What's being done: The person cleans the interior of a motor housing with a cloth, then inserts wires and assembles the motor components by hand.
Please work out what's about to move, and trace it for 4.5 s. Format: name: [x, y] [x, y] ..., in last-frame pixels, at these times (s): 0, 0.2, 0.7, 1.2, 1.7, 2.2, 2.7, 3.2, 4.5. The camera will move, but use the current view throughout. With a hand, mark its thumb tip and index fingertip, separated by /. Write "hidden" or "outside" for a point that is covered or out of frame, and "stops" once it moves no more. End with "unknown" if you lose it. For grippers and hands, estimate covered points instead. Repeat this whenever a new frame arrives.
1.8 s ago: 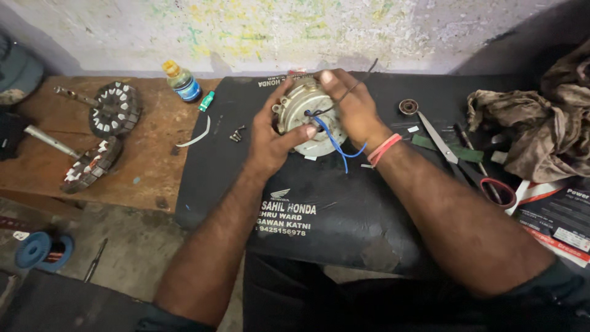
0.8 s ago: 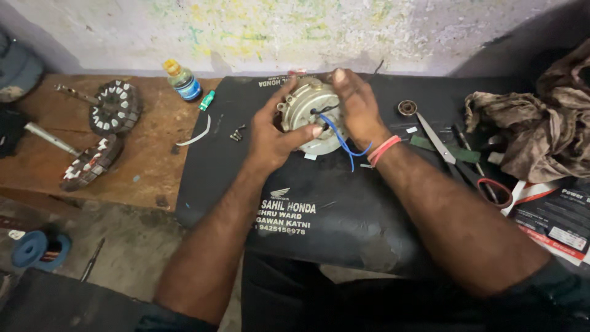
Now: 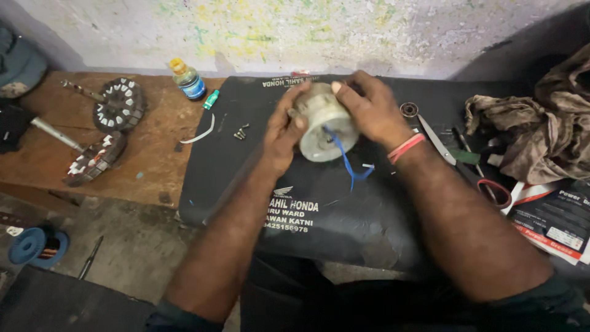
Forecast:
left hand: [309, 120]/[305, 84] [308, 108]/[309, 89] [305, 107]/[307, 87] [304, 108]/[312, 86] [326, 165]/[297, 87] [328, 155]/[301, 106] [328, 155]/[301, 103] [330, 157]/[304, 103] [337, 151]/[304, 99]
right hand: [336, 87]/[344, 95] [340, 86]/[354, 97] [340, 90]/[354, 111] [345, 92]/[346, 106] [354, 79]/[328, 82] [348, 87]/[341, 88] [347, 85]/[342, 91] [347, 87]/[346, 91] [346, 93]/[336, 83]

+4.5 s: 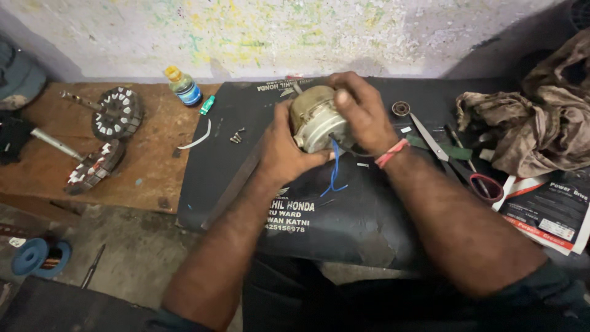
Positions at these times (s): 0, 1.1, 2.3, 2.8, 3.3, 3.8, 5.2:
silver metal motor with shaft and wires: [319, 121] [337, 139] [336, 139] [335, 139] [345, 143] [338, 136] [334, 137]
left hand: [331, 150]/[297, 99] [334, 99]/[334, 65] [347, 47]/[365, 72] [366, 61]/[366, 70] [365, 50]/[350, 60] [324, 77]/[338, 59] [224, 132]/[217, 127]
right hand: [338, 92]/[329, 82] [353, 116]/[329, 97] [352, 117]/[332, 98] [354, 117]/[333, 97] [357, 118]/[333, 91] [357, 118]/[338, 98] [351, 162]/[319, 105]

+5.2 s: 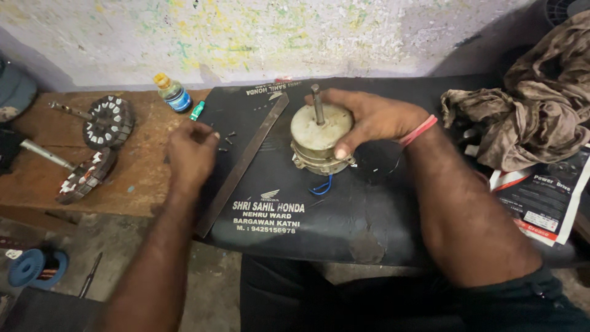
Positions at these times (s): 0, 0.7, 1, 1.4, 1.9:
silver metal motor with shaft and wires: [322, 136] [318, 124] [325, 121] stops
small metal screw: [215, 134] [279, 148] [286, 147] [297, 145] hidden
left hand: [216, 136]/[209, 131] [275, 137]/[279, 134] [273, 133]/[278, 134] [300, 148]/[295, 134] [298, 145]/[293, 138]
right hand: [338, 159]/[306, 106] [319, 144]/[313, 93] [345, 102]/[341, 86] [362, 113]/[353, 100] [356, 112]/[349, 102]

